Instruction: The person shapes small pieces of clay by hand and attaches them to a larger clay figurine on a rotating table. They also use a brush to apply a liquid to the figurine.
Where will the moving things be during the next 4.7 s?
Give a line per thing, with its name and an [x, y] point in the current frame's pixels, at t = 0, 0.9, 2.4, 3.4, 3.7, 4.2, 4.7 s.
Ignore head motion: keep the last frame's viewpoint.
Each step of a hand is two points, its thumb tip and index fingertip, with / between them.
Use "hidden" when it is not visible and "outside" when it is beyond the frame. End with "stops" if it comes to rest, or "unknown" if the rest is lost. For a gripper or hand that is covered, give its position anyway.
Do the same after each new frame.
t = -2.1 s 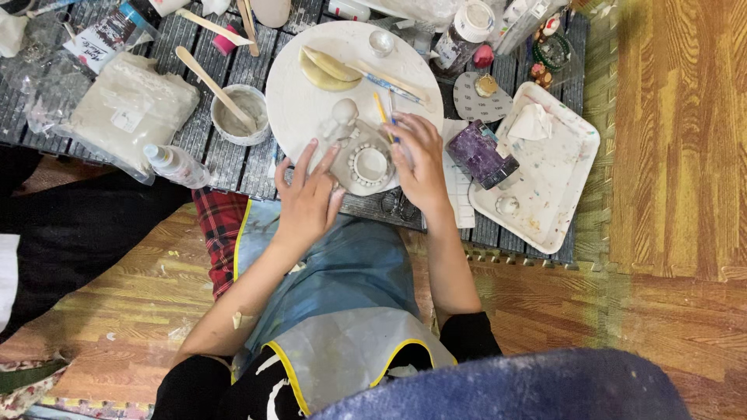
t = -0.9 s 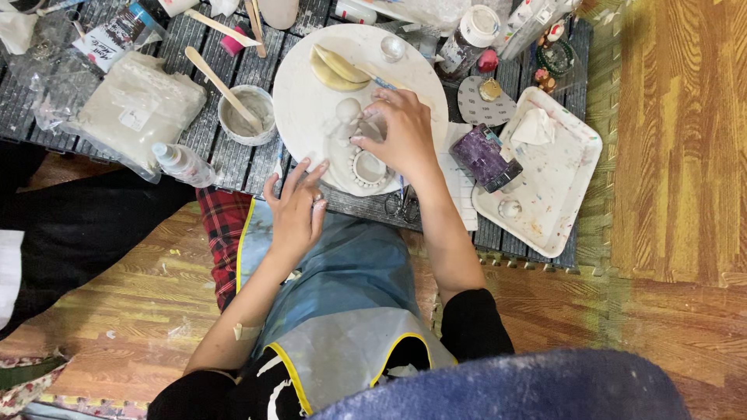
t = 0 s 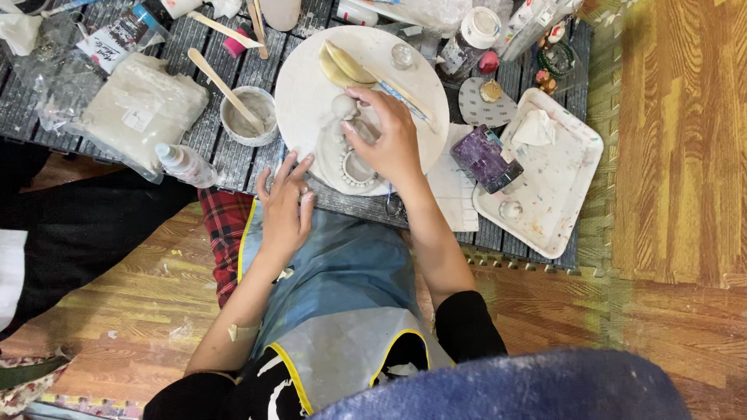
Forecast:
blue-handled paintbrush: [390, 198] [390, 198] [393, 163] [449, 67] outside [419, 86] [452, 190]
grey clay figurine: [353, 145] [420, 148] stops
left hand: [310, 192]/[306, 191] [320, 205]/[314, 192] [317, 201]/[315, 176] [342, 217]/[345, 198] [353, 230]/[359, 211] [316, 177]/[302, 142] [343, 205]/[331, 202]
right hand: [345, 125]/[350, 90] [334, 215]/[335, 194] [399, 144]/[395, 135] [476, 76]/[482, 70] outside outside [497, 217]/[487, 210]

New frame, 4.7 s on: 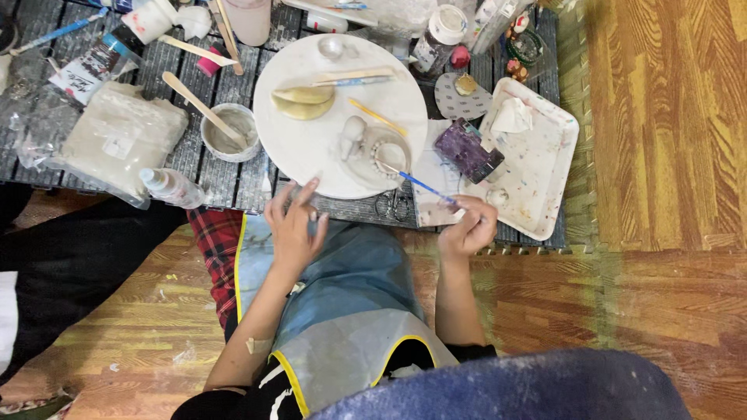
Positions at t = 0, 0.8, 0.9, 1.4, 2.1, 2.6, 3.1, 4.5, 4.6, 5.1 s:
blue-handled paintbrush: [427, 188] [424, 204] [426, 204] [440, 165] outside [443, 71] [415, 107] outside outside [339, 166]
left hand: [324, 214]/[312, 212] [317, 211]/[304, 212] [313, 208]/[299, 207] [295, 195]/[279, 187] [311, 210]/[298, 203] [330, 218]/[318, 214] [327, 220]/[316, 214] [336, 229]/[330, 196] stops
right hand: [476, 209]/[466, 204] [472, 225]/[462, 220] [478, 221]/[467, 217] [495, 172]/[482, 172] outside [499, 40]/[474, 58] [454, 60]/[440, 76] outside outside/[410, 3] [390, 162]/[380, 162]

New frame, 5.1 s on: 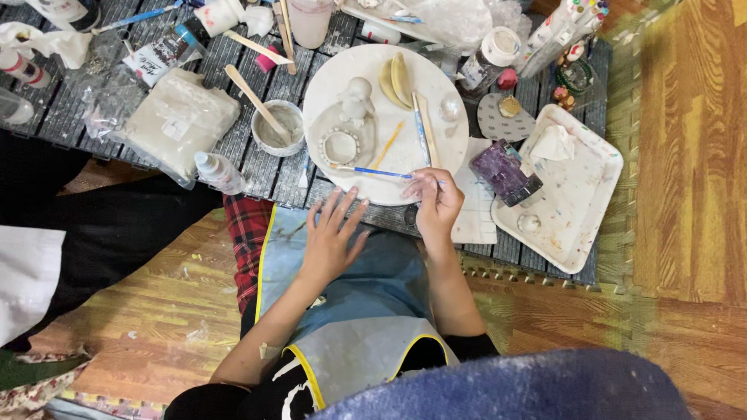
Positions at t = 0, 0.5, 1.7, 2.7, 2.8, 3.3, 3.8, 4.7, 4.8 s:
blue-handled paintbrush: [382, 173] [415, 169] outside [384, 144] [403, 140] [381, 171] [378, 169] [409, 205] [417, 184]
left hand: [366, 234]/[366, 202] [366, 236]/[366, 204] [377, 243]/[373, 219] [351, 220]/[340, 200] [351, 220]/[340, 201] [353, 224]/[344, 205] [357, 226]/[347, 210] [375, 249]/[372, 227] [376, 249]/[374, 224]
right hand: [430, 175]/[419, 175] [461, 173]/[448, 173] outside [435, 142]/[425, 141] [447, 136]/[436, 136] [400, 195]/[395, 188] [399, 197]/[395, 191] [446, 227]/[437, 218] [458, 212]/[449, 202]

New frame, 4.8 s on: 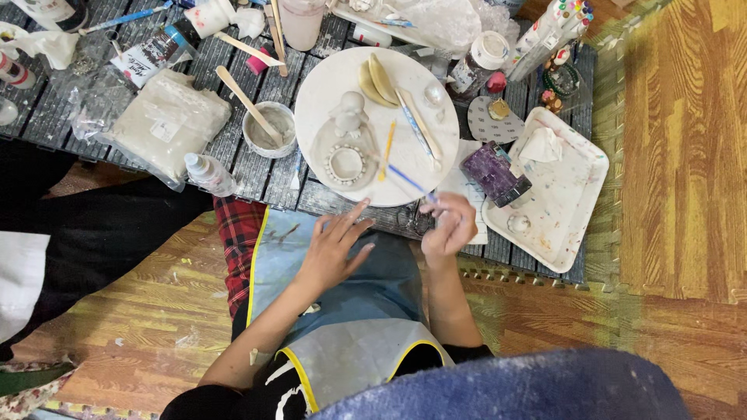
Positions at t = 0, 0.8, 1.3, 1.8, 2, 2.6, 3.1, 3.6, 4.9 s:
blue-handled paintbrush: [412, 183] [398, 162] [400, 163] [404, 148] [421, 151] [392, 170] [401, 170] [395, 171] [409, 167]
left hand: [369, 247]/[368, 222] [365, 243]/[364, 218] [367, 245]/[367, 221] [334, 215]/[319, 179] [336, 217]/[319, 180] [351, 230]/[343, 194] [354, 229]/[346, 194] [355, 230]/[349, 197] [355, 233]/[351, 200]
right hand: [452, 211]/[443, 202] [443, 185]/[433, 179] [445, 184]/[435, 179] [453, 158]/[440, 156] [470, 158]/[456, 156] [439, 184]/[428, 180] [451, 183]/[438, 180] [442, 187]/[428, 182] [458, 186]/[447, 180]

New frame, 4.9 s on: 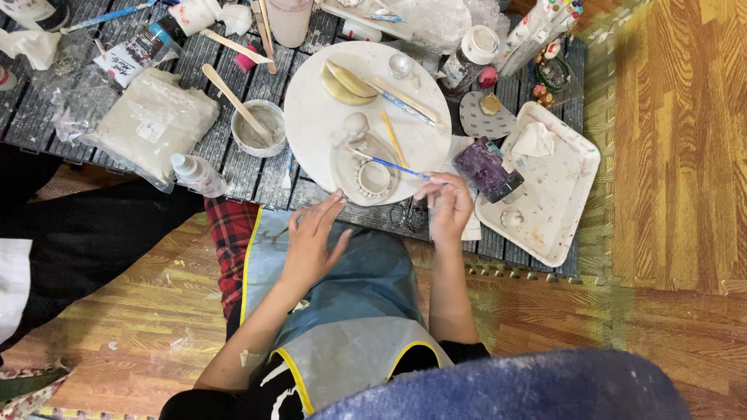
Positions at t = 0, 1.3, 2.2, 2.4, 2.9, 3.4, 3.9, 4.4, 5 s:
blue-handled paintbrush: [399, 167] [470, 162] [457, 161] [470, 172] [464, 173] [468, 177] [465, 182] [453, 185] [458, 177]
left hand: [347, 234]/[341, 202] [351, 233]/[354, 207] [363, 236]/[368, 205] stops
right hand: [449, 185]/[438, 179] [496, 177]/[492, 164] [473, 176]/[469, 171] [480, 181]/[476, 175] [477, 185]/[473, 177] [479, 190]/[475, 182] [472, 196]/[470, 187] [461, 198]/[460, 188] [474, 188]/[467, 181]

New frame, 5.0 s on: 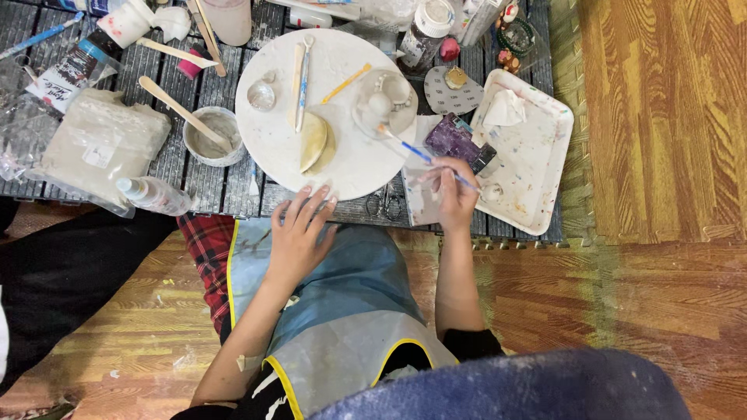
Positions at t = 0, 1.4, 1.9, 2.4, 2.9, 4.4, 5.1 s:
blue-handled paintbrush: [427, 159] [390, 164] [363, 168] [368, 127] [350, 102] [336, 103] [336, 103]
grey clay figurine: [384, 103] [384, 103] [308, 147] [300, 139] [298, 136] [302, 153] [302, 153]
left hand: [332, 229]/[333, 200] [331, 217]/[308, 180] [333, 194]/[297, 144] [330, 184]/[310, 145] [330, 182]/[323, 151] [302, 206]/[260, 169] [325, 223]/[277, 183]
right hand: [445, 168]/[437, 162] [397, 189]/[391, 174] [375, 191]/[370, 177] [367, 156]/[365, 143] [345, 136]/[344, 122] [344, 153]/[326, 136] [346, 155]/[323, 143]

